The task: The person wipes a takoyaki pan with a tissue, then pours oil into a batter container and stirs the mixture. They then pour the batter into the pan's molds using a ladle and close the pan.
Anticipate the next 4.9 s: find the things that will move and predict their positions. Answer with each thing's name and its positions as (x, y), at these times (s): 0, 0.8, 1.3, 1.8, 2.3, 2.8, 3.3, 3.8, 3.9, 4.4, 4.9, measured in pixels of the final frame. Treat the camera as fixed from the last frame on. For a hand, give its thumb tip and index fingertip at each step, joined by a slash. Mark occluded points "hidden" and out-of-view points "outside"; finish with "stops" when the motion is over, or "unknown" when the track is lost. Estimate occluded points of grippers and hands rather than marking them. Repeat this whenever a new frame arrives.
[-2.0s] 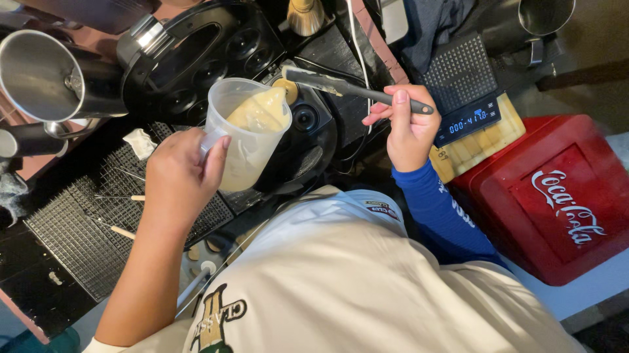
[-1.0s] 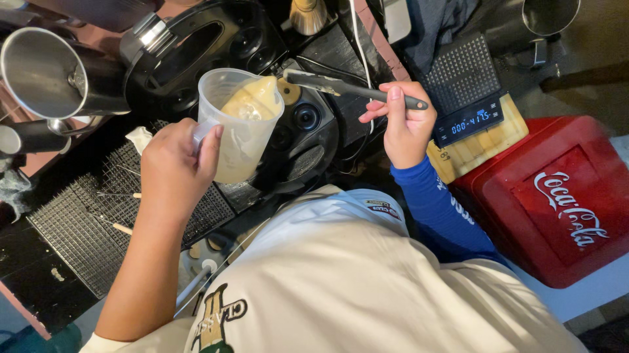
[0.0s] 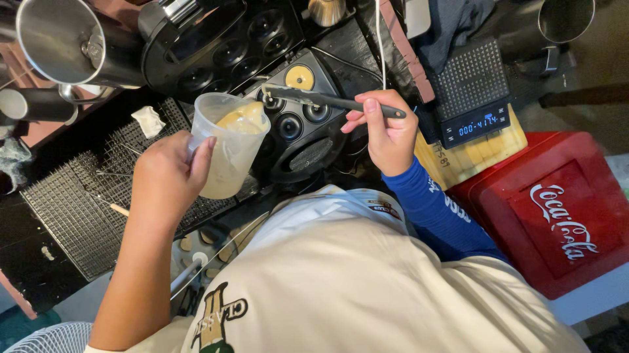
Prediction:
left hand: (214, 142)/(193, 157) (215, 131)/(195, 146) (223, 141)/(203, 152) (213, 141)/(192, 157) (220, 133)/(198, 148) (223, 145)/(203, 159) (215, 135)/(191, 154) (223, 132)/(200, 150) (224, 133)/(202, 150) (214, 143)/(192, 161) (207, 144)/(185, 165)
right hand: (369, 102)/(361, 99) (376, 104)/(365, 101) (377, 101)/(366, 99) (377, 101)/(366, 99) (388, 103)/(376, 101) stops

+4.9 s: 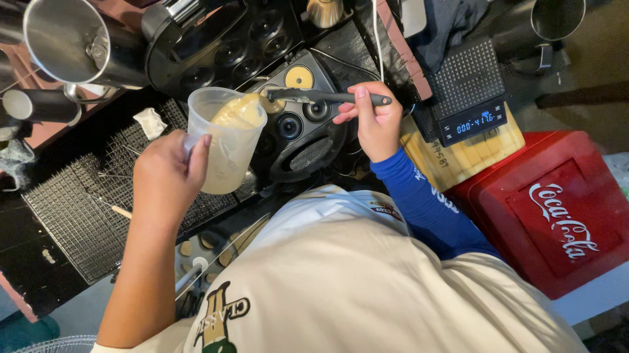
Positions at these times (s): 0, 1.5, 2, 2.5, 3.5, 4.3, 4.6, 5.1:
clear plastic batter pitcher: (225, 138) (207, 151) (218, 150) (218, 159) (223, 154) (207, 153) (207, 151) (216, 170)
dark gray spatula: (328, 96) (310, 109) (312, 109) (305, 106) (311, 107) (309, 107) (306, 103) (314, 120)
left hand: (209, 139)/(186, 160) (193, 150)/(174, 163) (204, 149)/(185, 162) (205, 158)/(186, 169) (209, 154)/(191, 165) (190, 158)/(172, 176) (188, 155)/(171, 173) (197, 180)/(183, 192)
right hand: (360, 88)/(351, 91) (345, 103)/(337, 105) (347, 104)/(339, 106) (339, 103)/(330, 102) (342, 103)/(334, 103) (343, 99)/(334, 101) (338, 96)/(329, 98) (347, 108)/(337, 111)

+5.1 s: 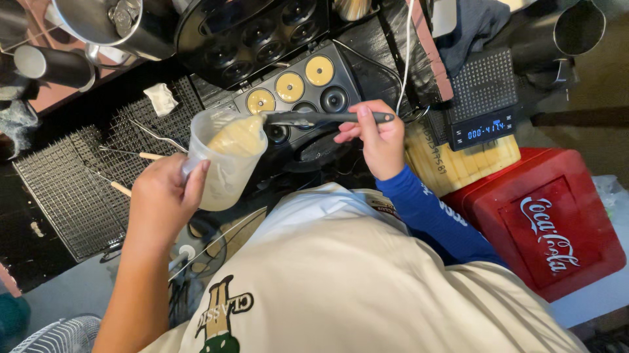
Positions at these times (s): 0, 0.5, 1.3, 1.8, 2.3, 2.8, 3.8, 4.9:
clear plastic batter pitcher: (226, 157) (234, 170) (251, 175) (243, 171) (250, 166) (243, 174) (252, 173) (251, 166)
dark gray spatula: (328, 118) (335, 132) (337, 144) (340, 145) (341, 146) (341, 142) (340, 143) (346, 137)
left hand: (206, 165)/(190, 176) (218, 173)/(200, 183) (237, 180)/(217, 189) (230, 173)/(206, 185) (237, 168)/(212, 179) (230, 177)/(209, 188) (238, 178)/(214, 188) (233, 171)/(212, 182)
right hand: (363, 108)/(352, 111) (371, 131)/(362, 130) (369, 149)/(360, 144) (370, 152)/(361, 147) (371, 153)/(362, 149) (371, 148)/(363, 145) (371, 146)/(362, 143) (381, 130)/(369, 132)

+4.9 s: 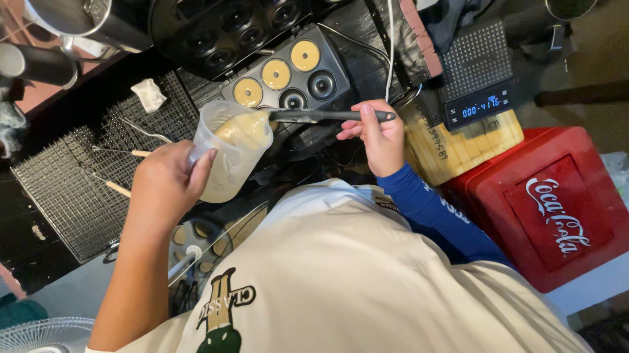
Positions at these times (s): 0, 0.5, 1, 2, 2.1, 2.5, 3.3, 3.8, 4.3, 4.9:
clear plastic batter pitcher: (232, 149) (252, 139) (251, 131) (251, 131) (251, 128) (257, 131) (246, 129) (254, 130) (275, 118) (290, 111)
dark gray spatula: (331, 116) (353, 119) (354, 118) (357, 118) (358, 117) (360, 117) (356, 114) (352, 112) (379, 112) (393, 121)
left hand: (213, 155)/(193, 167) (237, 142)/(212, 151) (236, 131)/(216, 137) (237, 131)/(213, 139) (237, 128)/(210, 139) (242, 131)/(215, 141) (229, 130)/(211, 137) (236, 132)/(211, 141) (259, 118)/(232, 125) (278, 108)/(257, 108)
right hand: (367, 106)/(355, 110) (386, 125)/(377, 122) unknown

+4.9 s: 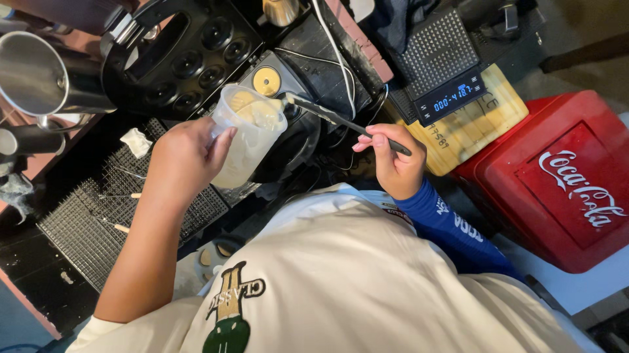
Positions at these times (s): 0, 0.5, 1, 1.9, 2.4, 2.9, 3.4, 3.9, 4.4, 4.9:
clear plastic batter pitcher: (247, 134) (256, 144) (251, 132) (250, 143) (244, 140) (245, 134) (248, 132) (249, 133) (250, 137) (247, 139)
dark gray spatula: (348, 124) (350, 124) (351, 123) (355, 115) (355, 115) (357, 113) (356, 111) (358, 109) (352, 113) (348, 113)
left hand: (233, 134)/(216, 138) (242, 143)/(218, 155) (236, 131)/(216, 138) (232, 147)/(216, 155) (225, 143)/(207, 157) (222, 140)/(204, 157) (226, 141)/(209, 155) (228, 141)/(211, 156) (229, 142)/(215, 154) (227, 157)/(212, 172)
right hand: (377, 136)/(371, 130) (379, 135)/(373, 129) (379, 136)/(373, 130) (396, 117)/(384, 117) (400, 119)/(383, 116) (400, 120)/(383, 116) (398, 118)/(382, 114) (400, 118)/(384, 114) (390, 119)/(376, 115) (389, 116)/(374, 112)

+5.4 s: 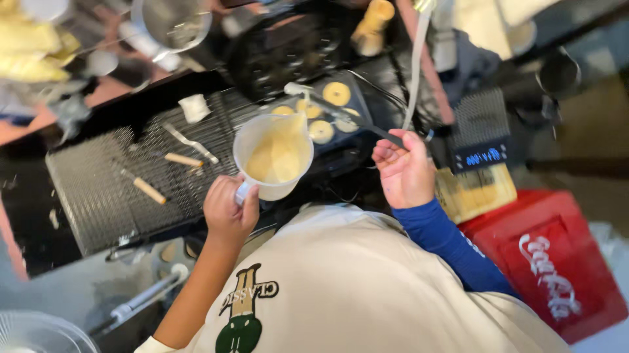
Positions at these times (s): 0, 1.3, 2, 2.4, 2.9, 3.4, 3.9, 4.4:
clear plastic batter pitcher: (273, 155) (115, 207) (105, 214) stops
dark gray spatula: (346, 116) (78, 254) stops
black donut maker lid: (290, 54) (361, 33) (342, 105) (339, 105) (339, 107) (334, 114) stops
wooden-handled dipping fork: (140, 183) (140, 183) (140, 183) (140, 183) (140, 183) (140, 183) (155, 204) (153, 204)
wooden-handled dipping fork: (171, 157) (171, 157) (171, 157) (171, 157) (171, 157) (171, 157) (201, 162) (181, 174)
bent metal dipping tool: (191, 143) (191, 143) (191, 143) (191, 143) (191, 143) (191, 143) (212, 140) (178, 153)
left hand: (255, 183)/(245, 189) (173, 230)/(162, 233) (323, 156)/(332, 166) (332, 152)/(332, 161) (332, 149)/(328, 161) (239, 178)/(251, 188) (241, 182)/(241, 189) (249, 178)/(237, 182)
right hand: (410, 135)/(395, 132) outside (366, 168)/(361, 154) (367, 172)/(367, 159) (364, 169)/(366, 157) (295, 178)/(290, 167) (244, 151)/(245, 145) (234, 153)/(235, 156)

